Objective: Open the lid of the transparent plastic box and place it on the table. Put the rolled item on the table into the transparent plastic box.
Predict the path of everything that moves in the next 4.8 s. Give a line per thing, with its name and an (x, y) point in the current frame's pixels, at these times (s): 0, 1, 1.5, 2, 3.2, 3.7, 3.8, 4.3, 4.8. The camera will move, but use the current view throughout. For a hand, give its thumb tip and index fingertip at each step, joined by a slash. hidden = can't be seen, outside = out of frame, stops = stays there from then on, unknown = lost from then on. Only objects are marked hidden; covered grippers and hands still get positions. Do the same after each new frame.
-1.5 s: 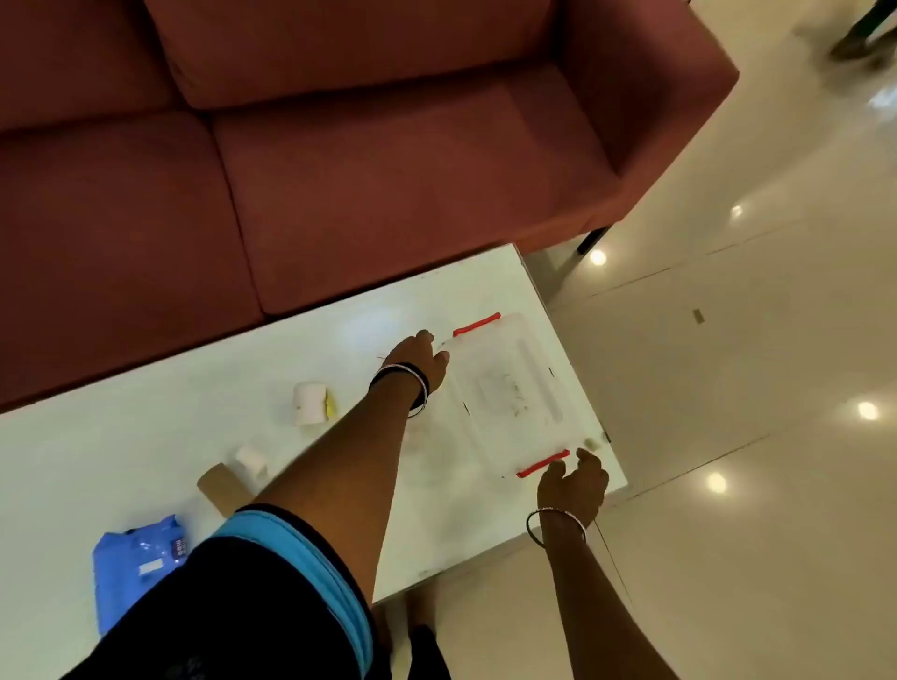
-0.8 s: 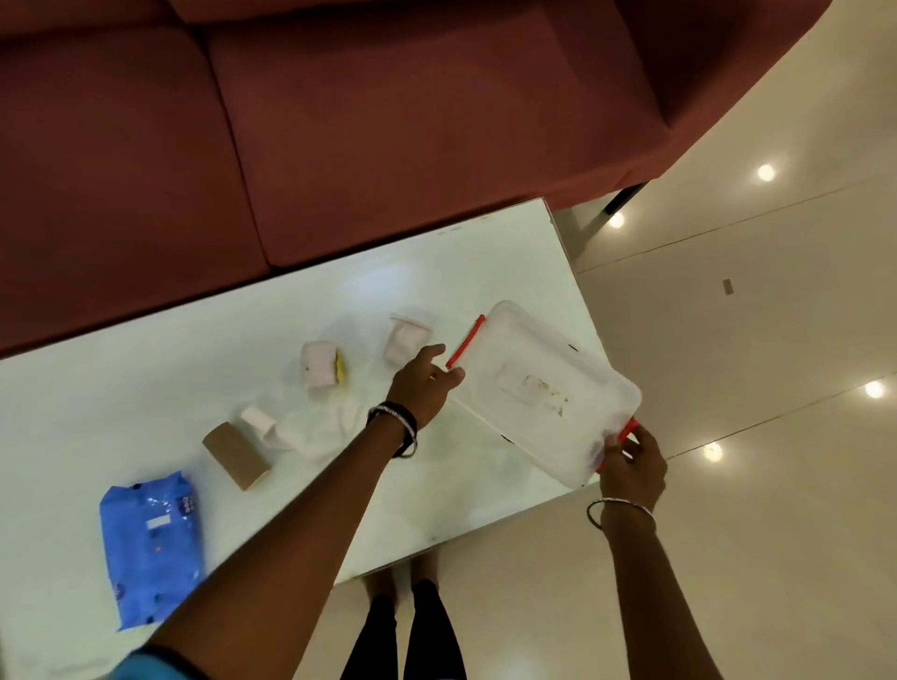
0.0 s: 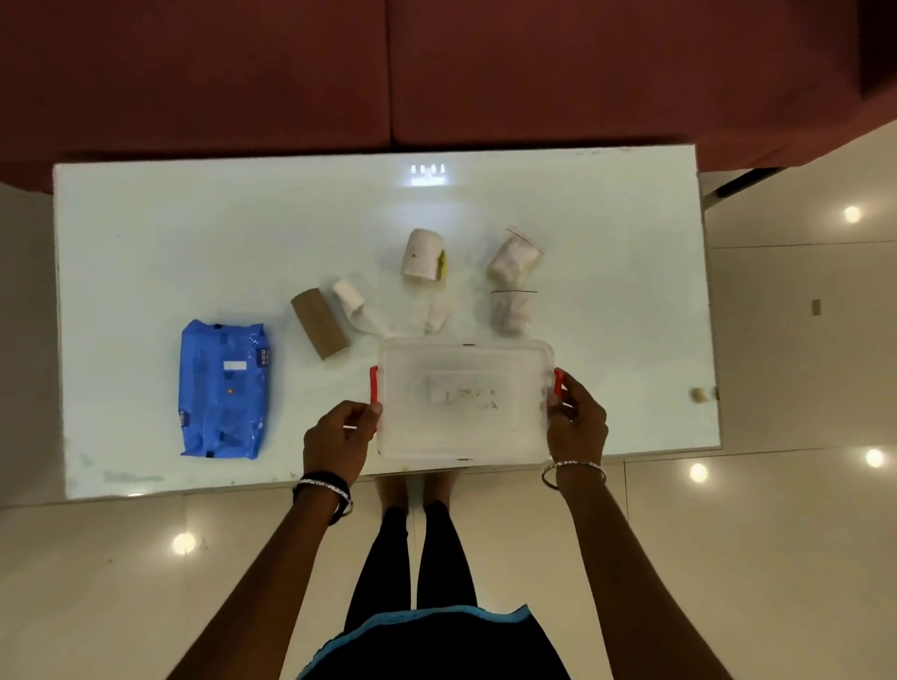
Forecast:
transparent plastic lid: (465, 398) (457, 391) (449, 392) (456, 391) (664, 341) (611, 311) (607, 314) stops
left hand: (375, 403)/(374, 416) (355, 395)/(370, 397) (358, 400)/(373, 400) (367, 394)/(381, 402) (363, 394)/(381, 395) (361, 397)/(381, 398) (361, 397)/(380, 399) (356, 382)/(366, 387) (424, 242)/(400, 235)
right hand: (554, 392)/(556, 371) (564, 383)/(552, 371) (425, 368)/(436, 342) (361, 422)/(370, 369) (697, 389)/(690, 378) (645, 407)/(625, 392) (637, 411)/(618, 394) (578, 328)/(575, 324) (518, 246)/(538, 246)

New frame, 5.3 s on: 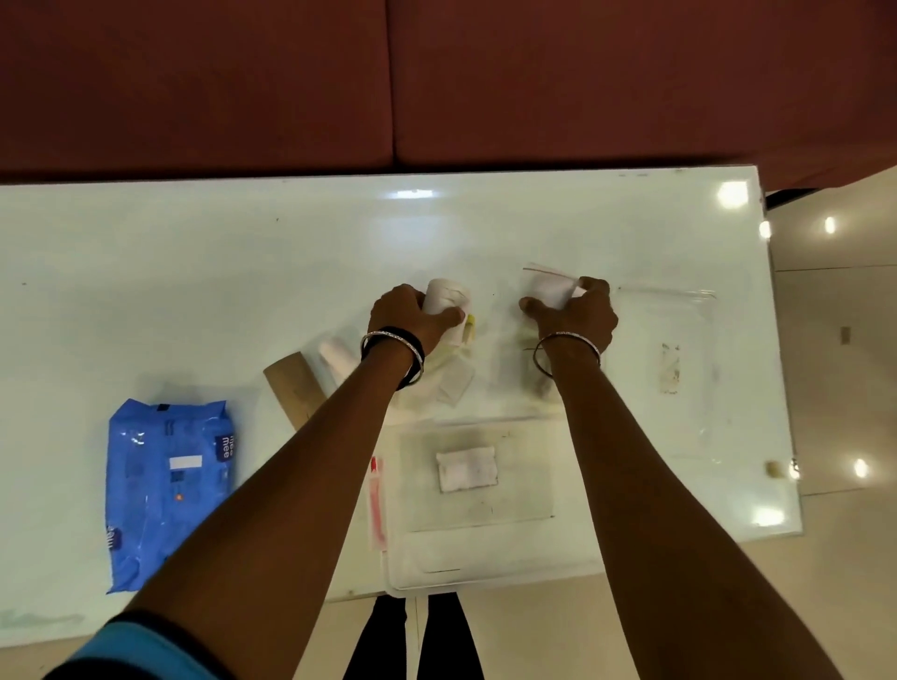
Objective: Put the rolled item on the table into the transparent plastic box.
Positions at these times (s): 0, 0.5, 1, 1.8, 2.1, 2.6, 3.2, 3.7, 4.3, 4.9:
thick white roll with yellow wrapper: (446, 303) (326, 408) (342, 508) (502, 470) (466, 458) stops
small zip bag of white cotton: (552, 290) (475, 443) (426, 460) stops
small zip bag of white cotton: (540, 376) (540, 376) (540, 376) (540, 376) (540, 376) (540, 376) (565, 360) (535, 472) (516, 448) (516, 448)
brown bandage roll: (296, 388) (296, 388) (296, 388) (296, 388) (296, 388) (296, 388) (296, 388) (296, 388) (302, 392) (339, 458)
left hand: (464, 308)/(433, 313) (346, 410)/(325, 383) (360, 515)/(342, 481) (399, 524)/(380, 498) (391, 518)/(371, 495) (395, 517)/(383, 492) (394, 517)/(384, 491) (392, 514)/(381, 493) (306, 397)/(277, 406) (361, 487)/(322, 447)
right hand: (524, 298)/(579, 285) (448, 458)/(473, 431) (417, 464)/(451, 455) (487, 459)/(514, 449) (452, 445)/(487, 439) (604, 391)/(597, 411) (549, 348)/(579, 352) (543, 457)/(558, 449) (530, 444)/(556, 425) (444, 476)/(451, 454)

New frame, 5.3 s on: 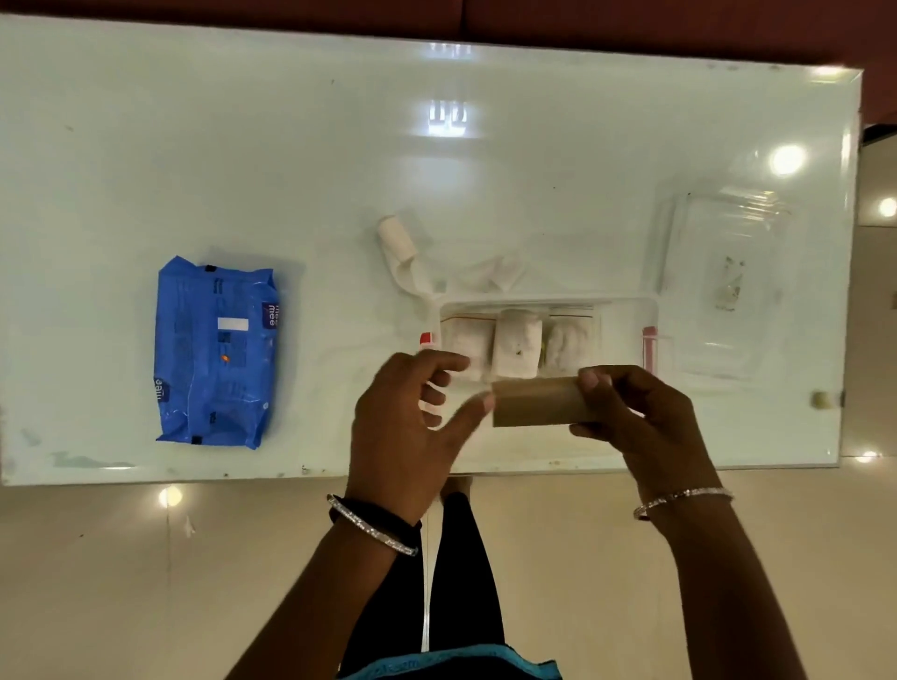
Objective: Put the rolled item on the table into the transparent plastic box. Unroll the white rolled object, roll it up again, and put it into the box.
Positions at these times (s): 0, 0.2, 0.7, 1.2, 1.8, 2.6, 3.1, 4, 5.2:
brown bandage roll: (544, 401) (530, 412) (488, 402) stops
small white gauze roll: (397, 240) (397, 240) (397, 240) (397, 240) (388, 233) (463, 124) outside (426, 86) (408, 175)
left hand: (495, 399)/(471, 359) (463, 409)/(435, 353) (451, 411)/(432, 356) (382, 273)/(382, 279) (395, 243)/(397, 219) (451, 131)/(444, 110) (454, 17)/outside (416, 102)/(407, 58) (393, 188)/(399, 153)
right hand: (587, 376)/(579, 383) (558, 385)/(571, 396) (514, 388)/(538, 395) (522, 263)/(523, 291) (413, 234)/(426, 223) (491, 122)/(486, 116) (502, 11)/outside (507, 57)/(480, 52) (447, 163)/(434, 128)

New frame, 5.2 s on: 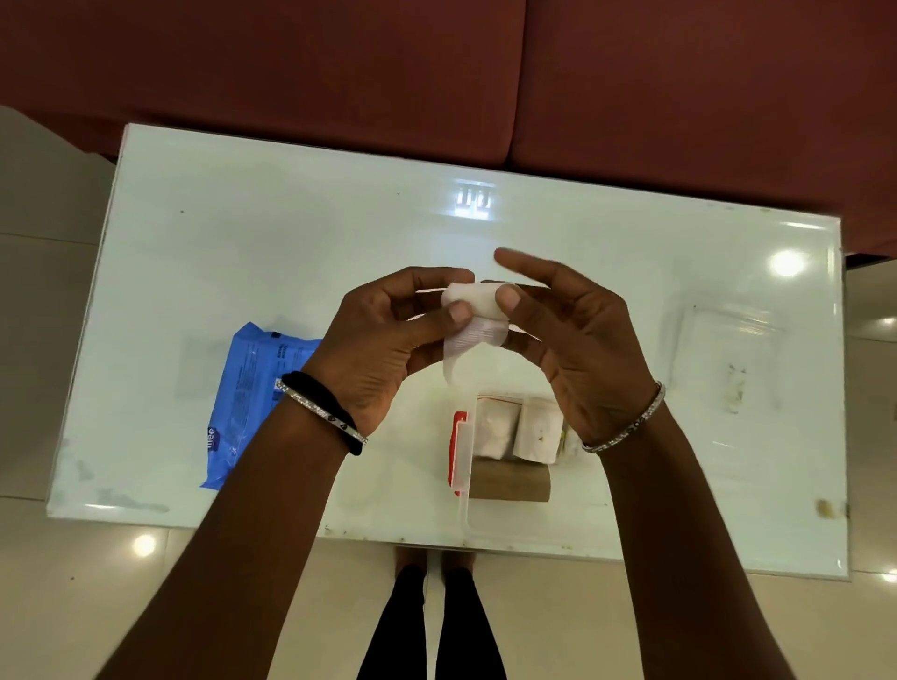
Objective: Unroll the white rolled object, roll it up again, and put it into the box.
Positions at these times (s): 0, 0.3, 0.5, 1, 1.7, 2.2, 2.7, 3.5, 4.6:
small white gauze roll: (476, 300) (484, 309) (482, 310) (475, 324) (484, 335) (480, 344) (481, 356) (497, 381) (565, 476)
left hand: (466, 310)/(468, 280) (462, 294)/(468, 291) (467, 323)/(467, 291) (466, 327)/(467, 294) (466, 323)/(473, 319) (465, 336)/(473, 326) (464, 342)/(469, 334) (485, 390)/(491, 360) (474, 457)/(477, 443)
right hand: (508, 297)/(497, 265) (498, 327)/(499, 287) (506, 310)/(499, 291) (495, 324)/(492, 303) (505, 341)/(496, 318) (505, 342)/(493, 326) (491, 365)/(490, 333) (516, 374)/(506, 359) (563, 480)/(581, 479)

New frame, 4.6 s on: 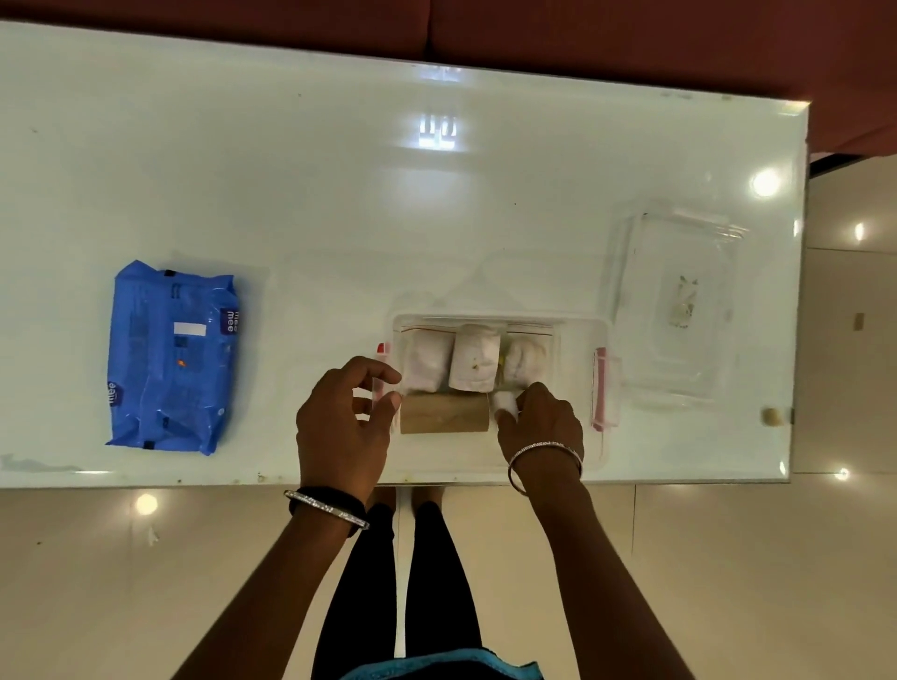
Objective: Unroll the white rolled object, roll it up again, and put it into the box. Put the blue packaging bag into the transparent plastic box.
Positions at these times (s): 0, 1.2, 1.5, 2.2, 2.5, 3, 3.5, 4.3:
blue wet wipes pack: (174, 358) (174, 357) (181, 364) (290, 377) (443, 378) (520, 377) (499, 385) (486, 378)
left hand: (394, 390)/(395, 374) (146, 403)/(138, 443) (154, 411)/(148, 409) (217, 404)/(232, 366) (371, 369)/(357, 349) (419, 387)/(425, 351) (419, 401)/(430, 430) (401, 417)/(419, 374)
right hand: (503, 409)/(523, 406) (153, 306)/(182, 265) (176, 327)/(204, 276) (331, 334)/(346, 345) (533, 363)/(522, 365) (621, 402)/(617, 377) (563, 395)/(585, 350) (541, 387)/(550, 364)

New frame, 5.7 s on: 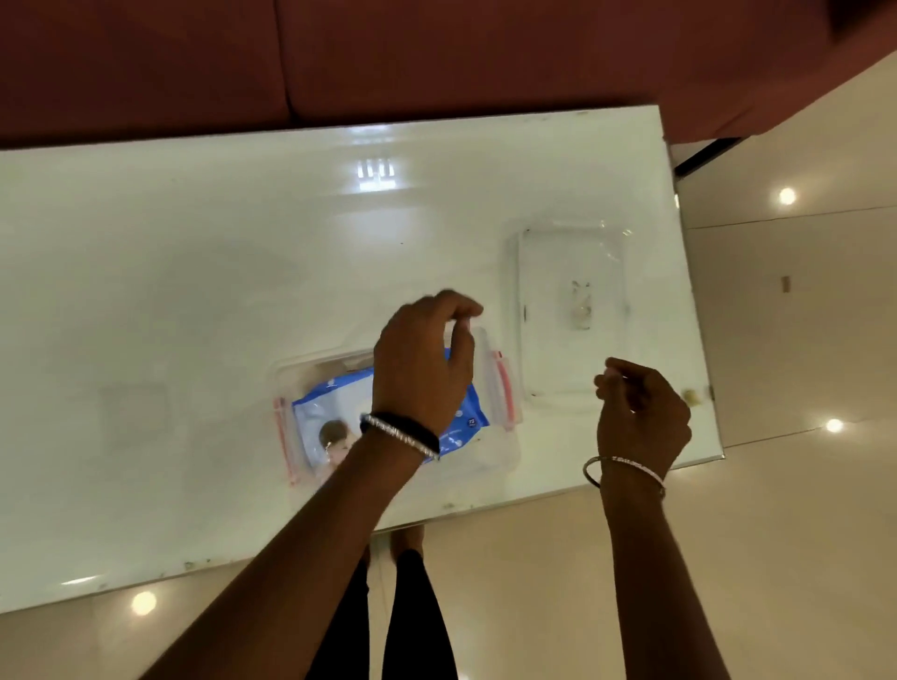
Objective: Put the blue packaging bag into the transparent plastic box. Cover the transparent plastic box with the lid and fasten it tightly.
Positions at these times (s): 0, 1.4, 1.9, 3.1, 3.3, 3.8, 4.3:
transparent plastic box with red latches: (397, 421) (397, 421) (397, 421) (390, 409) (369, 378) (367, 370) (367, 370)
transparent plastic lid: (577, 308) (499, 314) (387, 408) (383, 406) (364, 377) (362, 368) (361, 368)
left hand: (460, 319)/(477, 310) (389, 274)/(380, 248) (270, 417)/(238, 359) (270, 411)/(250, 392) (242, 374)/(229, 362) (239, 365)/(241, 382) (235, 369)/(215, 352)
right hand: (612, 375)/(607, 361) (655, 372)/(647, 348) (516, 405)/(534, 365) (486, 411)/(505, 374) (465, 389)/(486, 353) (461, 383)/(481, 348) (466, 379)/(458, 356)

